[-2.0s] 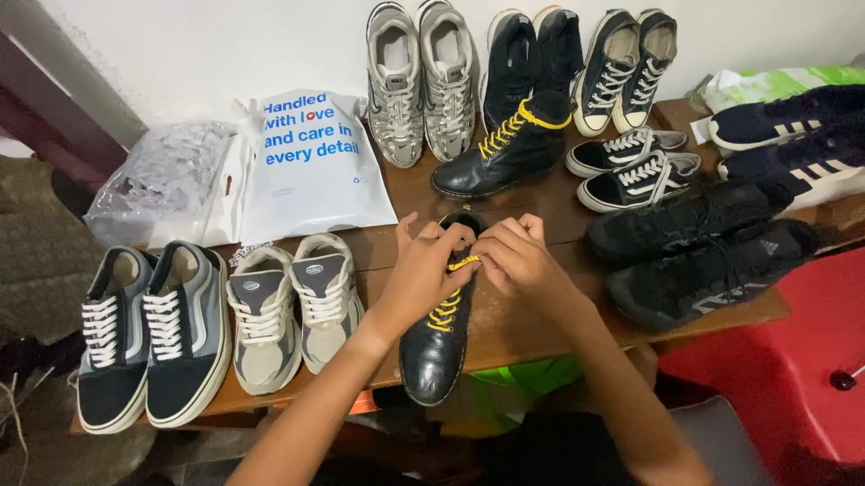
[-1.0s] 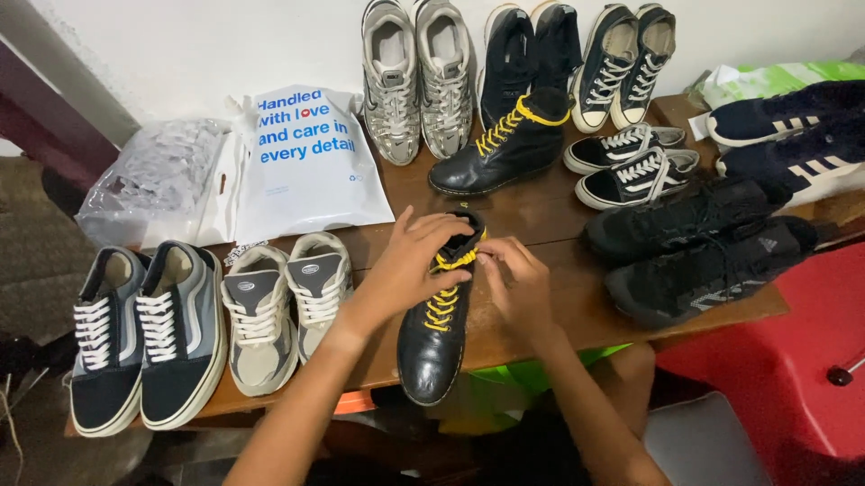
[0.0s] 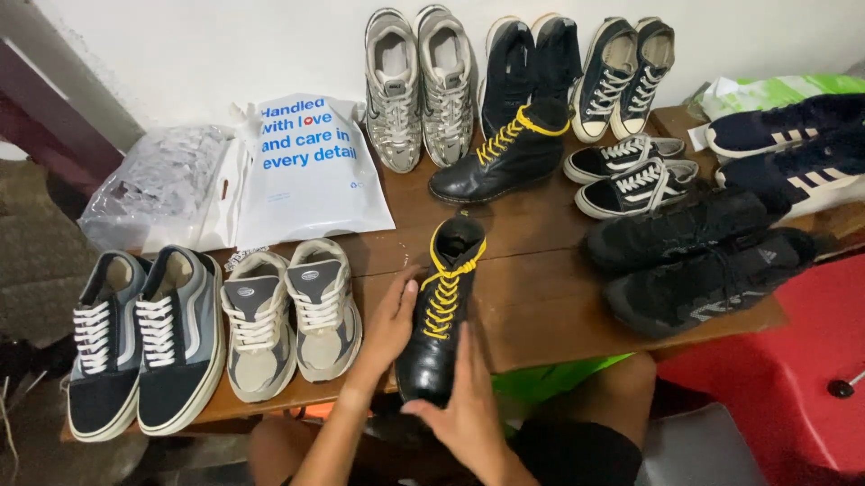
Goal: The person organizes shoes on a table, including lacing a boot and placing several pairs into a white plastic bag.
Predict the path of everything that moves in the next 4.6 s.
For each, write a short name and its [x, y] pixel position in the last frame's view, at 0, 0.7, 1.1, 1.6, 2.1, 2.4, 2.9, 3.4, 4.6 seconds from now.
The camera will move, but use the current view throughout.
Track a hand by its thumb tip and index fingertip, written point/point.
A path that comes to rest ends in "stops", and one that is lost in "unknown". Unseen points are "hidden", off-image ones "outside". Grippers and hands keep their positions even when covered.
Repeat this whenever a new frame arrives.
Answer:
black boot with yellow laces: [441, 308] [475, 293] [481, 285] [478, 277] [483, 283] [481, 280] [473, 284] stops
left hand: [413, 283]/[421, 268] [445, 306]/[451, 305] [462, 295]/[463, 296] [432, 276]/[438, 270] [450, 274]/[455, 268] [443, 266]/[447, 253] [446, 273]/[451, 258] [450, 261]/[451, 250] [450, 256]/[450, 252]
right hand: [400, 406]/[466, 325] [497, 389]/[517, 298] [505, 369]/[520, 285] [500, 295]/[501, 259] [469, 291]/[479, 261] [472, 271]/[468, 259] [486, 257]/[463, 257] [479, 245]/[464, 246] [463, 247]/[459, 250]

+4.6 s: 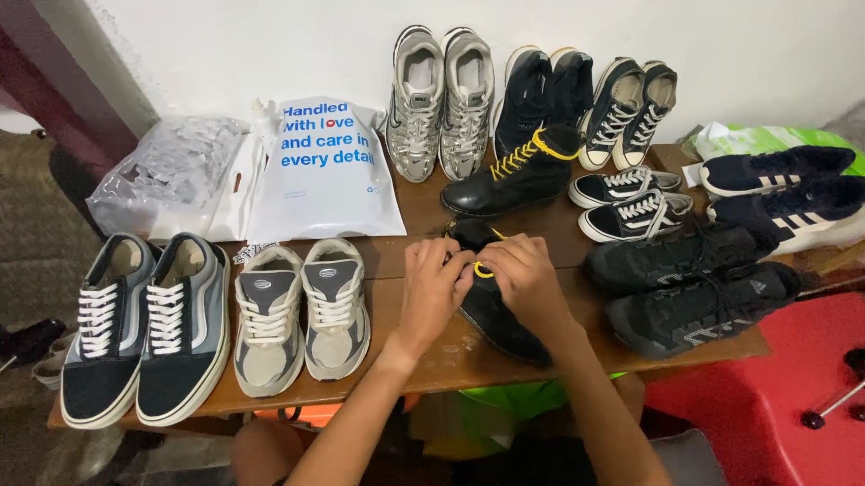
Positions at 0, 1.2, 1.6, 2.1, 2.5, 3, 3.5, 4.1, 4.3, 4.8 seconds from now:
left hand: [470, 266]/[472, 262] [464, 275]/[460, 272] [476, 278]/[477, 268] [482, 276]/[479, 272] [486, 303]/[484, 300] [475, 287]/[480, 274] [490, 267]/[486, 262] [501, 267]/[487, 265] [502, 264]/[488, 265] [477, 273]/[486, 266]
right hand: [485, 258]/[480, 261] [485, 274]/[472, 262] [485, 266]/[479, 264] [487, 266]/[482, 264] [526, 250]/[510, 241] [491, 282]/[490, 292] [510, 282]/[506, 293] [499, 300]/[498, 311] [500, 300]/[498, 309] [500, 305]/[483, 294]

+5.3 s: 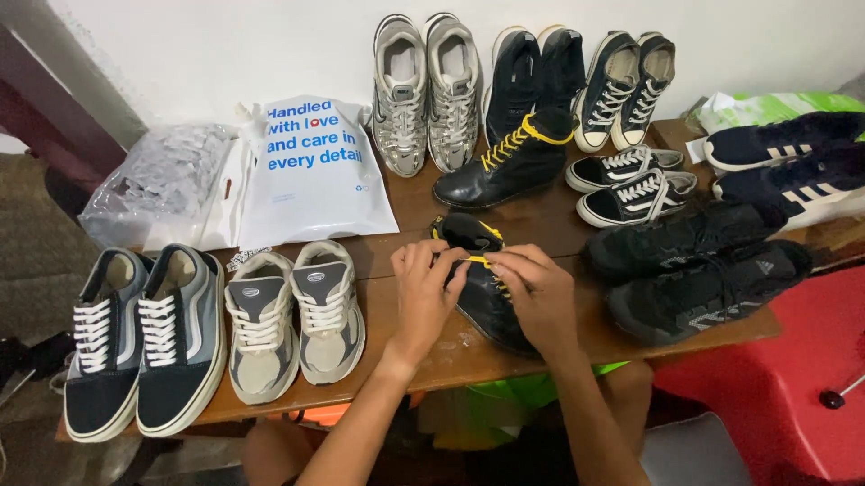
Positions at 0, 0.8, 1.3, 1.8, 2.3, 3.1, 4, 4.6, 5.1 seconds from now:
left hand: [465, 263]/[465, 256] [462, 264]/[462, 257] [455, 280]/[454, 270] [470, 269]/[464, 262] [483, 286]/[482, 288] [473, 271]/[476, 260] [473, 265]/[480, 260] [468, 263]/[482, 259] [467, 261]/[483, 259]
right hand: [499, 263]/[485, 255] [483, 258]/[474, 259] [467, 261]/[468, 266] [465, 260]/[461, 266] [496, 234]/[489, 228] [489, 278]/[488, 285] [502, 271]/[502, 279] [480, 273]/[492, 280] [484, 271]/[491, 276]

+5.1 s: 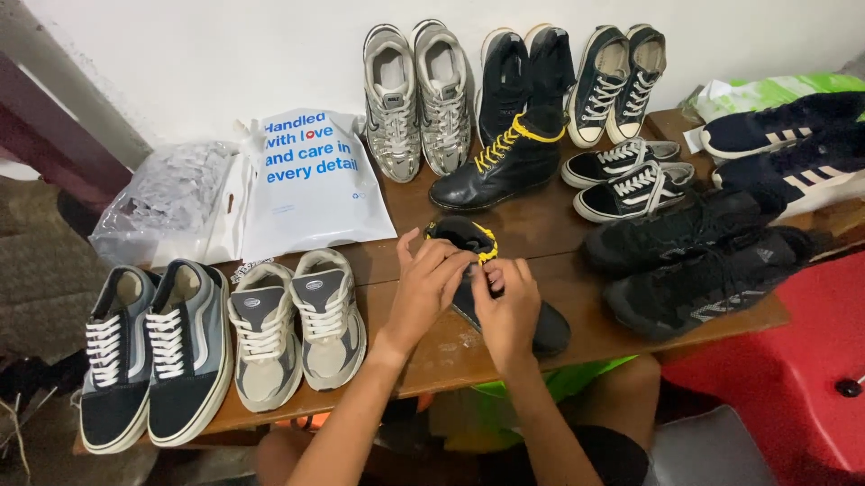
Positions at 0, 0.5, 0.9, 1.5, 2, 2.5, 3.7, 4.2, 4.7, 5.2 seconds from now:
left hand: [461, 262]/[476, 259] [458, 267]/[477, 260] [459, 266]/[478, 264] [460, 265]/[475, 261] [463, 267]/[475, 258] [461, 265]/[461, 254] [461, 266]/[460, 263] [459, 266]/[448, 261] [463, 272]/[458, 269] [463, 267]/[460, 267]
right hand: [480, 271]/[487, 275] [485, 280]/[490, 284] [489, 278]/[480, 270] [486, 283]/[480, 265] [499, 281]/[480, 269] [493, 269]/[479, 254] [483, 260]/[471, 259] [469, 257]/[464, 263] [475, 267]/[467, 265] [479, 264]/[469, 254]

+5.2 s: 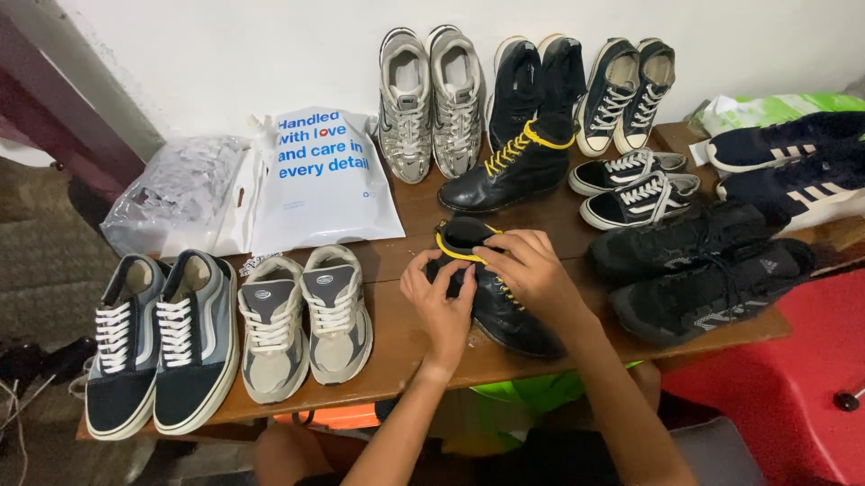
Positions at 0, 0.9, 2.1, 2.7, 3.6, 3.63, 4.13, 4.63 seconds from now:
black boot with yellow laces: [492, 290] [493, 292] [498, 290] [468, 310] [447, 317] [445, 318] [427, 296] [423, 292]
left hand: [470, 267]/[467, 267] [480, 270]/[477, 268] [491, 271]/[482, 237] [447, 295]/[440, 272] [434, 313]/[420, 279] [440, 328]/[421, 290] [451, 357]/[400, 313] [448, 351]/[395, 310]
right hand: [487, 264]/[477, 254] [485, 267]/[482, 258] [499, 262]/[502, 236] [464, 361]/[490, 328] [466, 335]/[486, 303] [464, 339]/[479, 303] [447, 334]/[444, 298] [486, 353]/[465, 340]

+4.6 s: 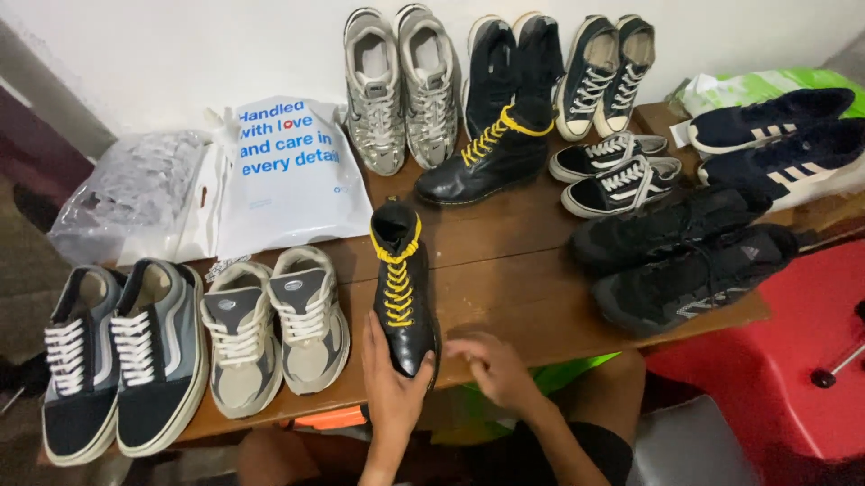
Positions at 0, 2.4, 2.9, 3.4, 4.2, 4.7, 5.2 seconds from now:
black boot with yellow laces: [401, 290] [423, 295] stops
black boot with yellow laces: [491, 159] [491, 159] [493, 151] [498, 172] [500, 198] [483, 290] [482, 293]
right hand: [469, 352]/[446, 339] [438, 445]/[429, 423] [434, 190]/[421, 164] [450, 249]/[449, 233] [474, 253]/[527, 206] [497, 340]/[525, 292] [519, 300]/[509, 280]

